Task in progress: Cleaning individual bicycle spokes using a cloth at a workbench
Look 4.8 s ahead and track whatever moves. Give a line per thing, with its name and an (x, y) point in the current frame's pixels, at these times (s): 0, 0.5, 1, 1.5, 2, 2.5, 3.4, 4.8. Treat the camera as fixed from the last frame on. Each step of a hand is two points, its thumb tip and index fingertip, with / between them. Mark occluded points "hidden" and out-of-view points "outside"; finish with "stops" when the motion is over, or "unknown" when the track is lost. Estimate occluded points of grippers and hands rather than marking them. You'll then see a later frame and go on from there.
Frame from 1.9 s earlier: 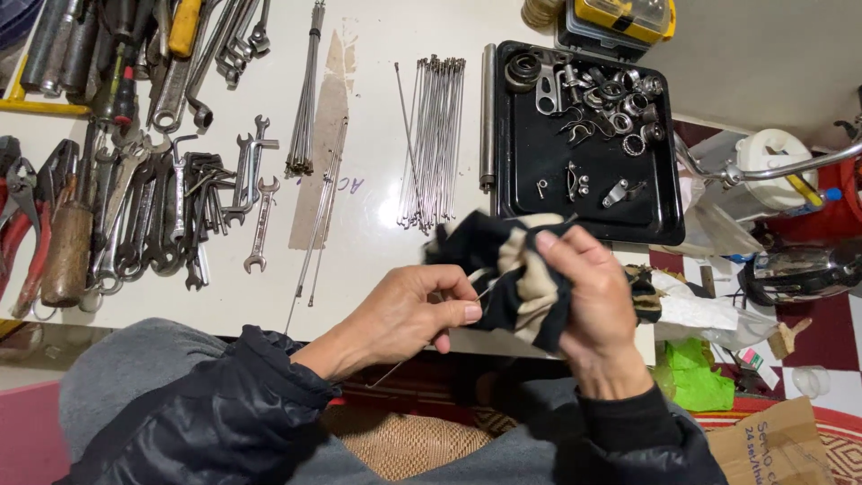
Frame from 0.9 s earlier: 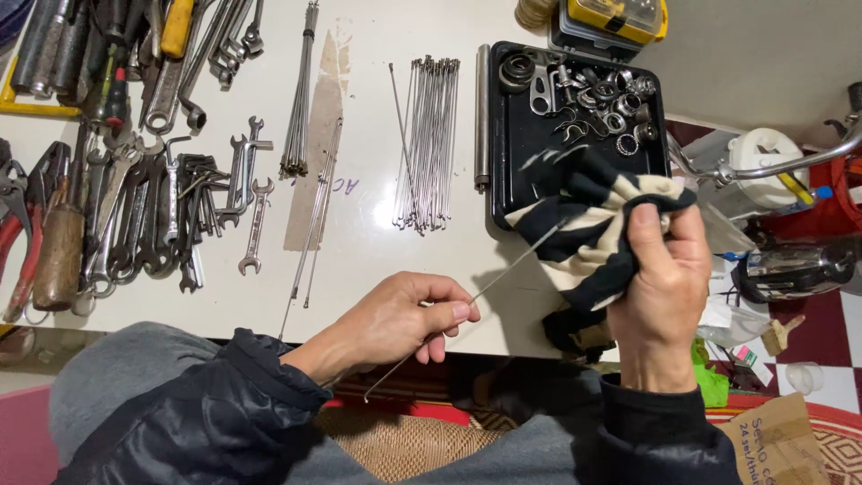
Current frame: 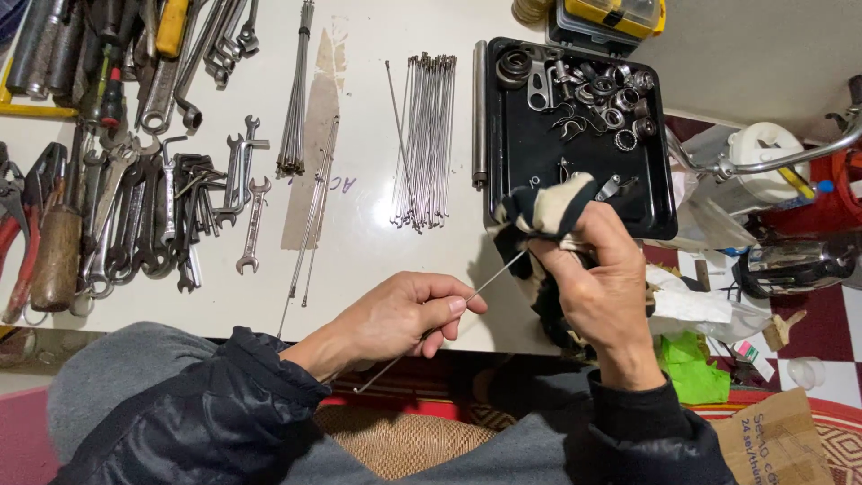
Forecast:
black and cream striped cloth: (545, 242) (527, 222) (539, 229) (539, 221) (538, 253) (521, 248) (612, 201) (628, 205)
steel bicycle spoke: (465, 300) (455, 290) (454, 295) (459, 298) (462, 311) (459, 311) (413, 275) hidden
left hand: (461, 304)/(483, 310) (460, 290)/(475, 288) (459, 286)/(473, 290) (464, 292)/(477, 301) (471, 317)/(474, 315) (473, 313)/(476, 311) (430, 240)/(428, 238) (396, 134)/(395, 146)
right hand: (531, 234)/(543, 215) (530, 247)/(533, 227) (534, 232)/(537, 210) (550, 222)/(545, 205) (577, 209)/(577, 194) (552, 232)/(552, 212) (656, 189)/(666, 172) (668, 190)/(667, 176)

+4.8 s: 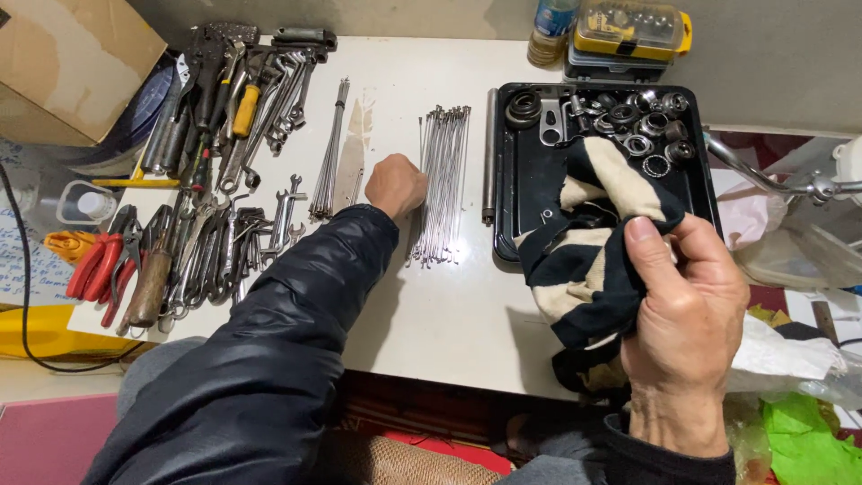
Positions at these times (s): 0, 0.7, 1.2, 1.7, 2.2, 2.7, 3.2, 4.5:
black and cream striped cloth: (599, 242) (576, 262) (504, 302) (506, 307) (538, 283) (521, 277) (507, 301) (448, 272)
steel bicycle spoke: (323, 246) (323, 246) (323, 246) (326, 240) (366, 212) (474, 190) (512, 204) (502, 230)
left hand: (416, 181)/(416, 191) (341, 232)/(326, 236) (321, 296)/(304, 305) (317, 294)/(317, 298) (359, 305)/(357, 305) (423, 300)/(441, 291) (480, 309)/(474, 303) (444, 295)/(457, 307)
right hand: (638, 226)/(642, 211) (581, 272)/(612, 219) (519, 308)/(519, 280) (543, 283)/(551, 294) (593, 264)/(595, 259) (582, 274)/(574, 272) (567, 265)/(554, 263) (471, 280)/(490, 264)

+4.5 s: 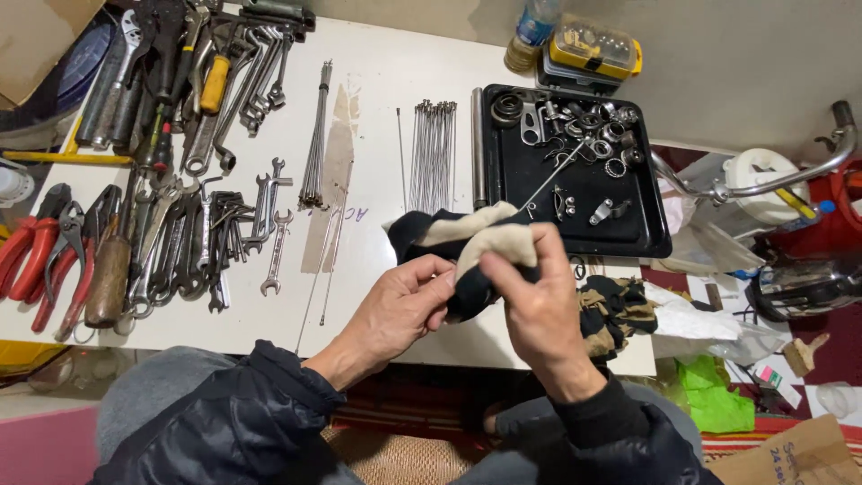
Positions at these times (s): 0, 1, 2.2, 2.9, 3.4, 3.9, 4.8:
black and cream striped cloth: (469, 251) (552, 229) (543, 235) (556, 240) (546, 243) (475, 293) (555, 243)
steel bicycle spoke: (519, 212) (535, 232) (528, 226) (520, 230) (526, 233) (518, 219) (527, 236)
left hand: (458, 274)/(467, 286) (462, 289)/(477, 289) (450, 276)/(466, 273) (453, 275)/(455, 268) (456, 277)/(470, 283) (451, 275)/(452, 262) (455, 280)/(468, 286)
right hand: (492, 257)/(509, 242) (586, 179)/(576, 195) (584, 196)/(581, 216) (582, 189)/(578, 195) (577, 191)/(573, 204) (485, 241)/(492, 251) (580, 180)/(586, 202)

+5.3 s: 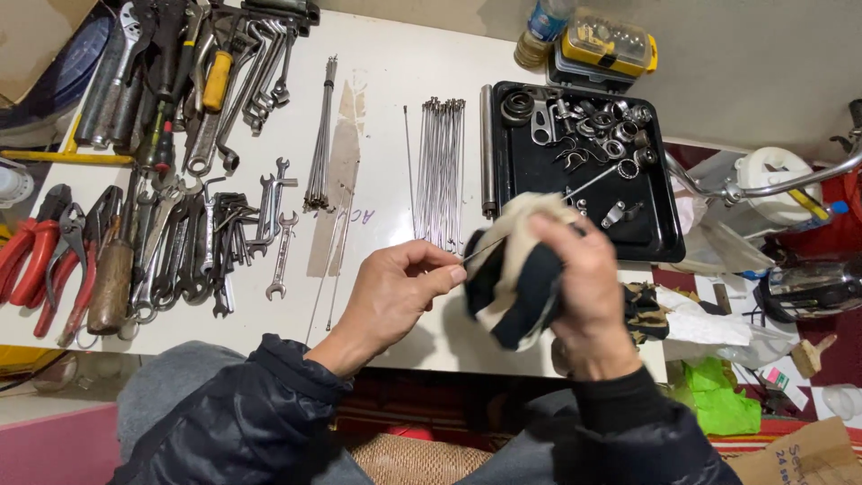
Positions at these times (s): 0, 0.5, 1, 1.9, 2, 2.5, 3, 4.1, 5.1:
black and cream striped cloth: (519, 272) (484, 295) (536, 264) (477, 303) (511, 280) (474, 304) (568, 252) (474, 317) (567, 246)
steel bicycle spoke: (536, 220) (534, 214) (536, 229) (525, 221) (532, 224) (526, 222) (533, 253) (522, 218) (533, 254)
left hand: (463, 274)/(461, 262) (461, 274)/(469, 271) (462, 283)/(463, 272) (456, 276)/(457, 268) (457, 276)/(467, 274) (456, 282)/(452, 268) (452, 313)/(464, 311) (460, 297)/(454, 284) (465, 314)/(472, 317)
right hand: (530, 214)/(539, 218) (493, 251)/(506, 261) (552, 212)/(557, 211) (486, 258)/(496, 260) (526, 231)/(533, 230) (477, 257)/(491, 263) (599, 195)/(605, 197) (480, 272)/(491, 274) (594, 195)/(591, 191)

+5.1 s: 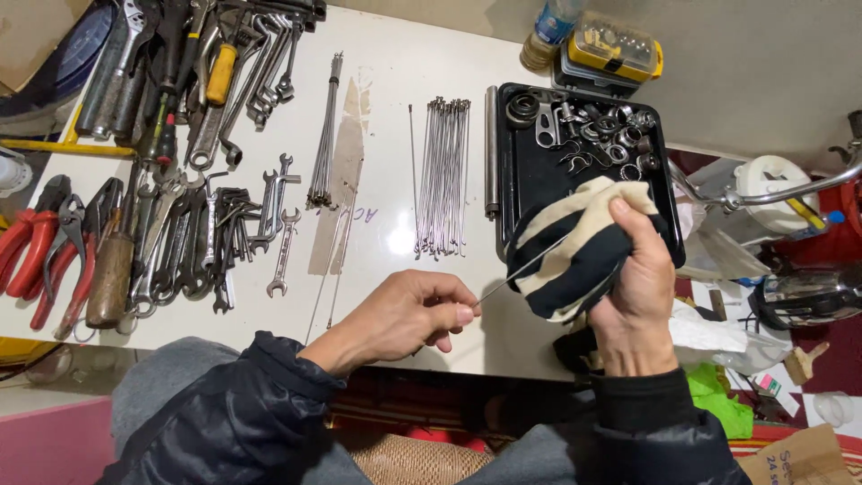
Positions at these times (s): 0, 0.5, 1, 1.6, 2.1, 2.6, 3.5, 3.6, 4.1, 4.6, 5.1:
black and cream striped cloth: (576, 249) (532, 256) (514, 267) (512, 268) (494, 281) (510, 262) (565, 277) (563, 289) (563, 283) (543, 303) (545, 302)
steel bicycle spoke: (541, 256) (548, 235) (555, 221) (553, 223) (540, 225) (530, 239) (476, 283) (477, 288) (477, 300) (470, 296) (465, 288)
left hand: (472, 314)/(479, 317) (464, 298)/(480, 302) (470, 284)/(484, 285) (471, 281)/(481, 281) (466, 290)/(474, 284) (471, 274)/(476, 284) (464, 279)/(452, 309) (464, 287)/(451, 317) (471, 295)/(463, 322) (470, 291)/(456, 319) (470, 279)/(453, 306)
right hand: (606, 199)/(603, 195) (573, 208)/(567, 210) (539, 226)/(536, 217) (539, 227)/(534, 220) (516, 246)/(514, 242) (540, 235)/(538, 236) (568, 256)/(567, 244) (571, 265)/(570, 260) (564, 273)/(573, 265) (558, 280)/(559, 277) (560, 253)/(553, 247)

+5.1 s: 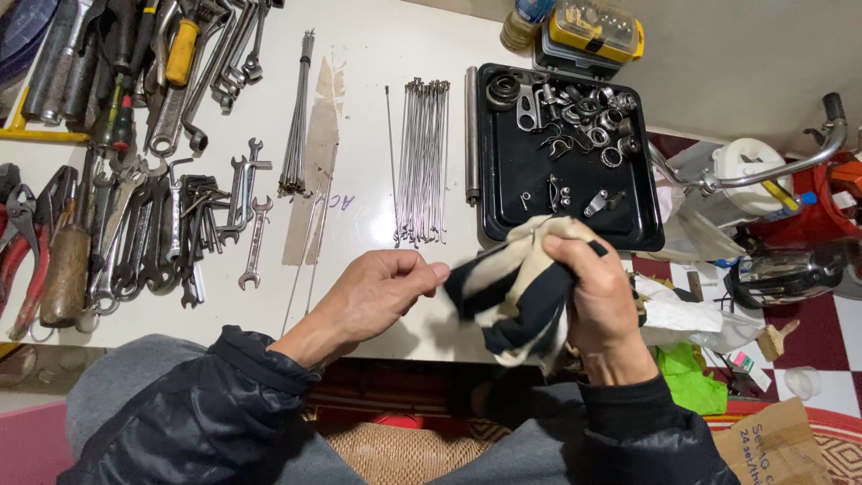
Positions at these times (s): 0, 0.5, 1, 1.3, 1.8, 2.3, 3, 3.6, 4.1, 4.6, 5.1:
black and cream striped cloth: (523, 290) (512, 286) (530, 291) (504, 260) (506, 253) (508, 253) (494, 262) (507, 252) (474, 273) (476, 302) (469, 303)
steel bicycle spoke: (442, 278) (445, 283) (439, 278) (413, 282) (412, 271) (410, 270) (408, 281) (437, 246) (434, 234) (412, 222) (406, 221)
left hand: (446, 268)/(430, 295) (447, 281)/(430, 304) (443, 275)/(428, 299) (440, 271)/(425, 294) (432, 261)/(418, 285) (430, 257)/(415, 281) (441, 265)/(424, 291) (440, 246)/(441, 266) (451, 274)/(446, 265) (430, 260)/(427, 258) (426, 254)/(422, 254)
right hand: (536, 239)/(529, 233) (512, 253)/(513, 239) (532, 235)/(527, 223) (500, 252)/(503, 227) (526, 227)/(533, 212) (515, 241)/(523, 226) (496, 242)/(501, 215) (572, 233)/(536, 234) (514, 239)/(487, 245) (501, 283)/(519, 303) (488, 299)/(483, 274)

